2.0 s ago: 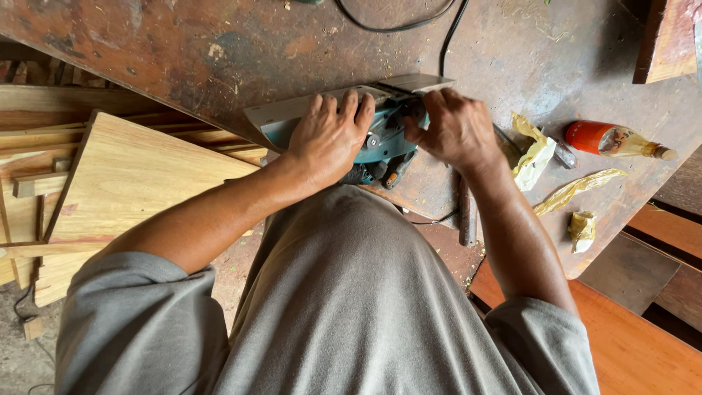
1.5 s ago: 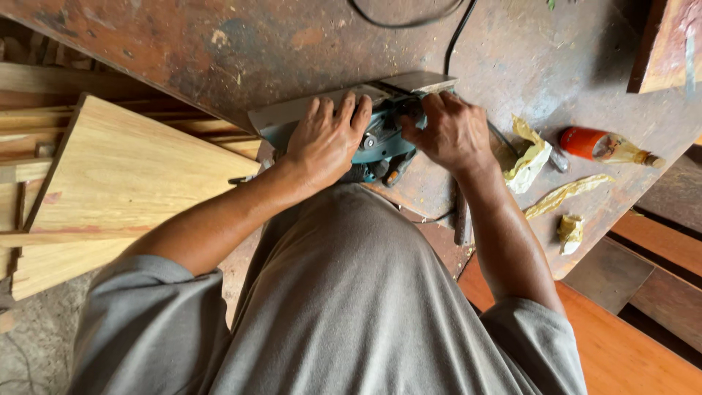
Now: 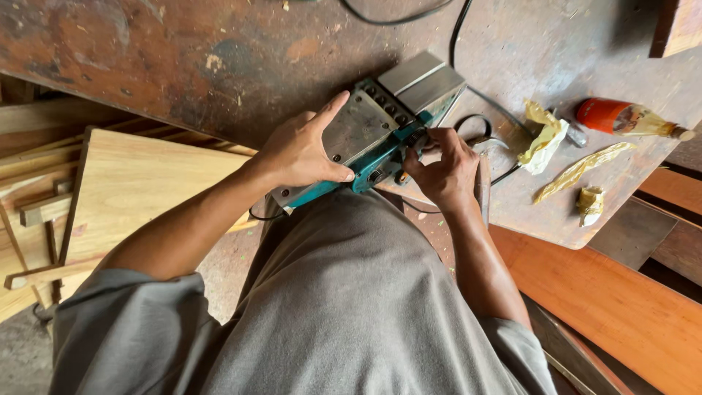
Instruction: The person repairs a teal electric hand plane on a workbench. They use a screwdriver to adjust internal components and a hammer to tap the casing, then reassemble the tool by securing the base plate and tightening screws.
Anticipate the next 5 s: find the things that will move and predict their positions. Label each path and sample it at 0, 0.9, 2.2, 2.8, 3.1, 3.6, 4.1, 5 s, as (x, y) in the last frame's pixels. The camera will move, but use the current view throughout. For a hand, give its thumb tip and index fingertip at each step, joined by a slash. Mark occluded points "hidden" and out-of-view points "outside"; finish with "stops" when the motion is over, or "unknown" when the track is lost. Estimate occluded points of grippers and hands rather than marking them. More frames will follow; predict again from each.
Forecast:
teal electric hand planer: (367, 134) (397, 149) (402, 161) stops
left hand: (346, 188)/(339, 98) (386, 224)/(387, 151) (379, 226)/(391, 162) stops
right hand: (411, 153)/(428, 141) (448, 175)/(439, 167) (436, 199)/(433, 189) (439, 201)/(433, 187) (454, 189)/(429, 186) (449, 194)/(423, 187) (440, 200)/(429, 184) (447, 190)/(418, 190)

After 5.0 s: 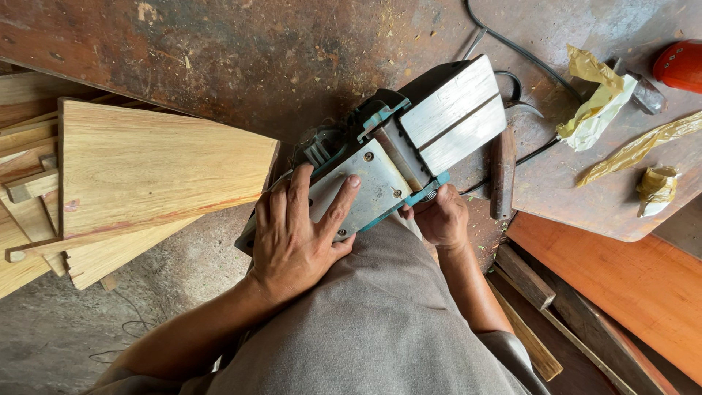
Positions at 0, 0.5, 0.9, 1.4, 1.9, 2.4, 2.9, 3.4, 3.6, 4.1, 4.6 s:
teal electric hand planer: (384, 159) (384, 160) (382, 160) (383, 156) (378, 148) (377, 147) stops
left hand: (353, 241)/(352, 179) (351, 241)/(351, 179) (352, 241)/(350, 179) (349, 239)/(352, 175) (347, 232)/(347, 167) (345, 226)/(344, 162) (345, 228)/(344, 160) stops
right hand: (446, 186)/(413, 184) (438, 199)/(420, 178) (423, 205)/(423, 175) (434, 200)/(418, 182) (414, 194)/(405, 183) (413, 192)/(425, 178) (415, 192)/(428, 185) (418, 186)/(424, 185) (413, 189)/(430, 182) (420, 188)/(426, 183) (419, 186)/(438, 176)

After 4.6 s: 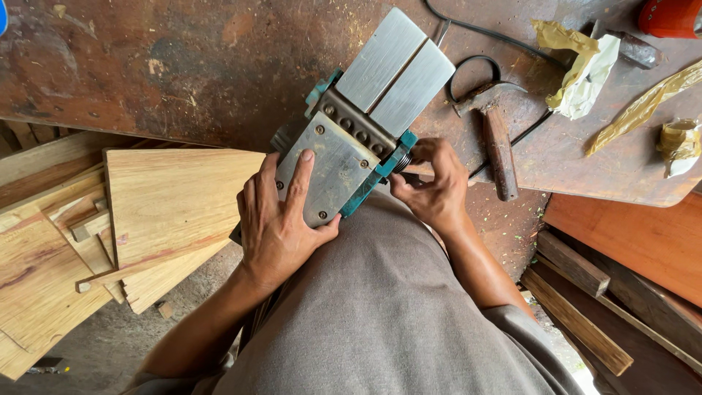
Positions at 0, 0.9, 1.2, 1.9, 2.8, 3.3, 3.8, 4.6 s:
teal electric hand planer: (349, 134) (352, 137) (334, 117) (293, 105) (279, 120) (289, 115) (265, 120) (263, 109)
claw hammer with wooden handle: (496, 138) (496, 138) (496, 138) (528, 154) (553, 163) stops
left hand: (335, 220)/(305, 151) (335, 222)/(303, 154) (317, 202)/(273, 122) (247, 181)/(211, 94) (265, 200)/(220, 150) (278, 185)/(228, 125) (265, 194)/(247, 145) (265, 187)/(251, 138)
right hand: (398, 169)/(418, 157) (425, 151)/(399, 170) (429, 159)/(435, 151) (508, 174)/(532, 164) (592, 54)/(589, 56) (582, 99)/(575, 94) (296, 185)/(295, 178) (280, 187)/(288, 185)

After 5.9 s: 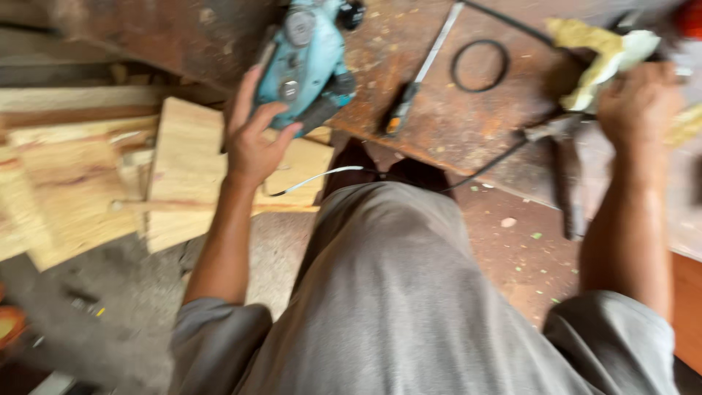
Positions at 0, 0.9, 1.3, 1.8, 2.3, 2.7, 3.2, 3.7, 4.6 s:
teal electric hand planer: (302, 57) (303, 58) (287, 63) (283, 64) (286, 60) (291, 64) (307, 66) (298, 70) (272, 55)
small dark screw: hidden hidden hidden hidden hidden hidden hidden (595, 93) (332, 55)
left hand: (294, 128)/(280, 111) (281, 124)/(277, 91) (273, 123)/(260, 86) (272, 123)/(258, 86) (263, 114)/(257, 85) (263, 117)/(259, 87) (271, 111)/(267, 104) (265, 116)/(257, 109) (248, 112)/(247, 102)
right hand: (620, 86)/(618, 84) (596, 71)/(602, 69) (358, 129)/(360, 117) (266, 112)/(266, 103) (261, 109)/(275, 113) (254, 119)/(265, 104) (612, 68)/(618, 54) (586, 105)/(597, 98) (341, 60)/(343, 58)

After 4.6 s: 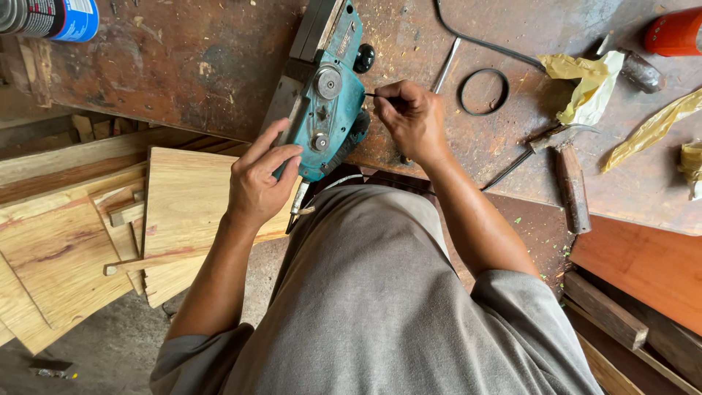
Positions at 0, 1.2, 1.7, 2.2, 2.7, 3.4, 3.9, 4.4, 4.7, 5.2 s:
teal electric hand planer: (320, 101) (324, 99) (342, 105) (341, 111) (345, 104) (323, 114) (330, 109) (335, 112) (331, 113) (313, 117)
crumpled white paper wrapper with brown tape: (588, 84) (588, 84) (588, 84) (592, 81) (587, 96) (524, 75) stops
small dark screw: (577, 85) (577, 85) (577, 85) (577, 85) (577, 85) (577, 85) (577, 85) (479, 83) (405, 82) hidden
left hand: (297, 157)/(297, 147) (296, 157)/(294, 143) (309, 161)/(304, 150) (312, 163)/(306, 157) (316, 162)/(310, 154) (300, 171)/(291, 166) (304, 166)/(294, 159) (311, 164)/(302, 158) (308, 163)/(299, 158) (304, 166)/(292, 165)
right hand: (380, 98)/(381, 97) (368, 96)/(379, 92) (483, 99)/(486, 81) (595, 90)/(600, 90) (602, 107)/(612, 105) (436, 136)/(445, 118) (561, 88)/(563, 83) (556, 59)/(556, 53) (422, 81)/(419, 75) (351, 76)/(358, 75)

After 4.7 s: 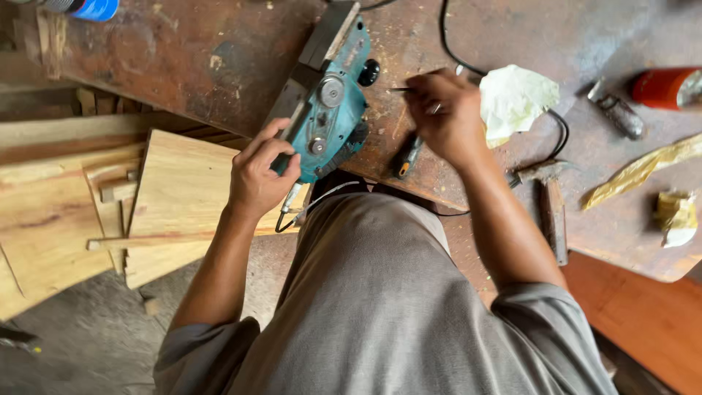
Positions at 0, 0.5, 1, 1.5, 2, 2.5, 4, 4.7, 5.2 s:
teal electric hand planer: (325, 108) (307, 109) (306, 108) (308, 109) (320, 113) (323, 111) (320, 115) (315, 123) (321, 124)
screwdriver with black and orange handle: (418, 140) (418, 140) (418, 140) (418, 140) (440, 126) (441, 115) (418, 105) (441, 97) (520, 94)
small dark screw: (399, 89) hidden hidden hidden hidden (358, 71) (324, 69) (340, 76) hidden
left hand: (297, 153)/(288, 147) (292, 156)/(281, 153) (292, 155)/(281, 152) (292, 152)/(281, 148) (330, 64)/(336, 52) (354, 64)/(368, 64) (328, 112)/(349, 48) (337, 116)/(339, 55) (343, 117)/(325, 70)
right hand: (414, 89)/(412, 83) (348, 76)/(355, 75) (338, 72)/(343, 71) (338, 63)/(357, 68) (424, 163)/(425, 143) (479, 146)/(470, 119) (427, 146)/(436, 74) (459, 117)/(485, 53) (517, 138)/(525, 117)

